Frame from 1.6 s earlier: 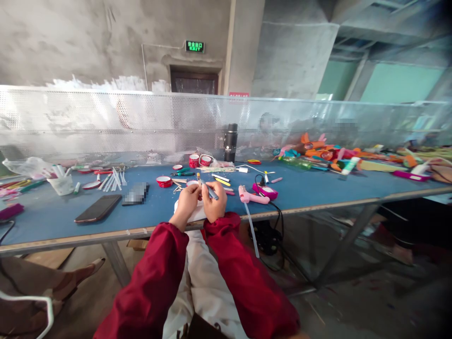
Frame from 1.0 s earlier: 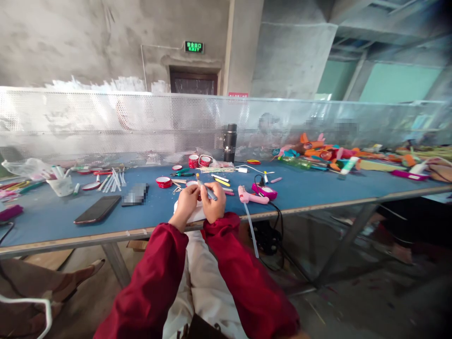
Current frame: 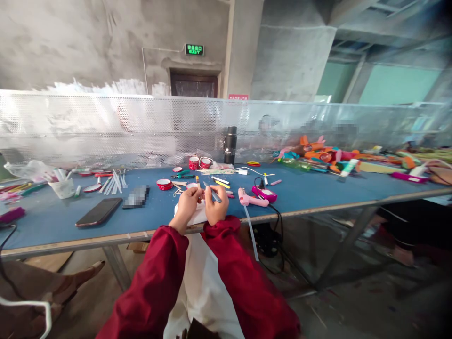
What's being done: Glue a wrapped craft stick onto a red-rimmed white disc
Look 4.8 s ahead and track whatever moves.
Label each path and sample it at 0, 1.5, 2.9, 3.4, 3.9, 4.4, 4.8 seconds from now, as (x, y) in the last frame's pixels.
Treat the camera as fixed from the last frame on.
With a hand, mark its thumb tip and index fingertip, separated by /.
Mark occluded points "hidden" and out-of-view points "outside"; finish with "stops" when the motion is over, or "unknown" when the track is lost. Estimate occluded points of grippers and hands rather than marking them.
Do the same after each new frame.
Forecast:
pink marker: (230, 196) hidden (212, 188) (227, 176) (217, 189) (217, 194) (213, 199)
right hand: (208, 187)/(208, 190) (222, 198)/(223, 198) (216, 194)/(215, 196) (224, 178)/(225, 176) (219, 179)/(220, 190) (211, 187)/(212, 190) (206, 191)/(207, 192)

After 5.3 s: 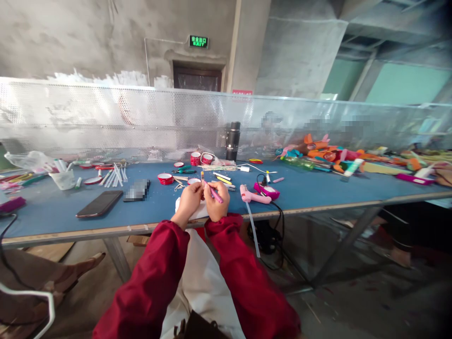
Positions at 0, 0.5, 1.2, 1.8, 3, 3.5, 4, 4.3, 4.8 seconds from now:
pink marker: (214, 193) (215, 192) (215, 193) (213, 194) (225, 190) stops
right hand: (207, 184)/(207, 187) (209, 184)/(209, 186) (209, 184)/(208, 187) (206, 185)/(206, 187) (232, 183)/(231, 184) (224, 175)/(227, 179) (223, 166)/(226, 163) (233, 173)/(232, 175) (211, 169)/(213, 177)

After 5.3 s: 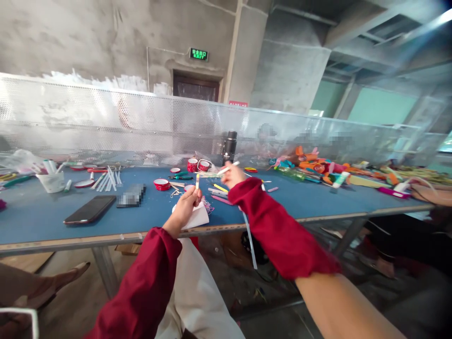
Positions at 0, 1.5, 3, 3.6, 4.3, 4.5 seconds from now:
white marker with black end: (227, 169) (222, 196) (223, 230) (253, 196) (226, 200) (230, 196)
right hand: (223, 157)/(225, 167) (218, 205)/(217, 198) (218, 227)/(215, 225) (242, 201)/(242, 201) (227, 205)/(223, 202) (227, 204)/(224, 200)

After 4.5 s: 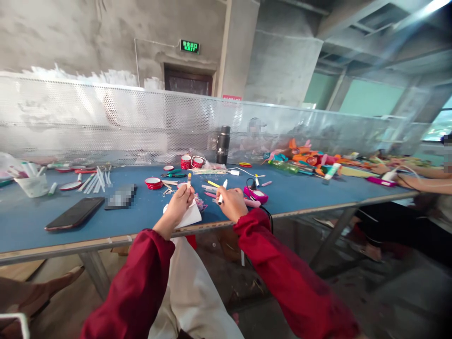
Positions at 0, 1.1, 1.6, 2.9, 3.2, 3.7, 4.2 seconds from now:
yellow-tipped wrapped craft stick: (189, 181) (187, 184) (186, 181) (185, 182) (187, 183) (187, 183) (180, 183)
white marker with black end: (222, 192) (221, 200) (195, 199) (219, 199) (216, 198) (215, 200) (212, 198)
right hand: (220, 200)/(217, 196) (219, 197)/(213, 193) (192, 197)/(192, 196) (220, 194)/(215, 201) (217, 192)/(214, 200) (217, 194)/(215, 203) (214, 193)/(211, 198)

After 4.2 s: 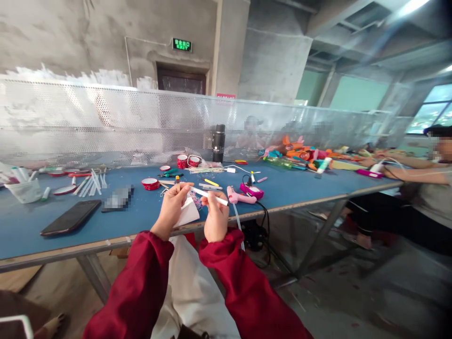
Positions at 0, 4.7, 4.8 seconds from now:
right hand: (211, 191)/(208, 196) (169, 246)/(163, 237) (180, 231)/(175, 227)

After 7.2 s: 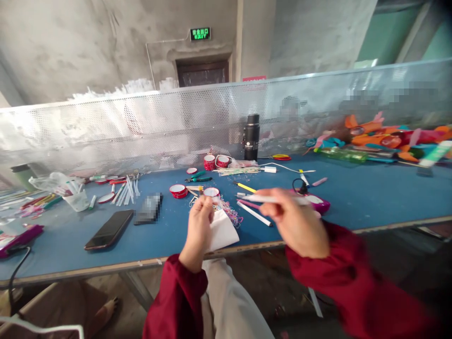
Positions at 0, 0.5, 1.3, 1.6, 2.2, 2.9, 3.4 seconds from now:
yellow-tipped wrapped craft stick: (201, 192) (216, 193) (206, 186) (211, 186) (206, 188) (197, 186) (199, 189)
light gray marker: (272, 199) (237, 195) (246, 198) (245, 203) (234, 208) (236, 208) (236, 197)
left hand: (216, 196)/(218, 209) (221, 196)/(222, 208) (213, 193)/(220, 197) (216, 193)/(223, 200) (216, 194)/(218, 202) (205, 188)/(210, 197) (206, 193)/(211, 200)
right hand: (279, 184)/(262, 193) (225, 201)/(223, 196) (255, 190)/(239, 187) (234, 194)/(234, 196) (229, 197)/(227, 198) (229, 195)/(225, 196) (230, 189)/(222, 185)

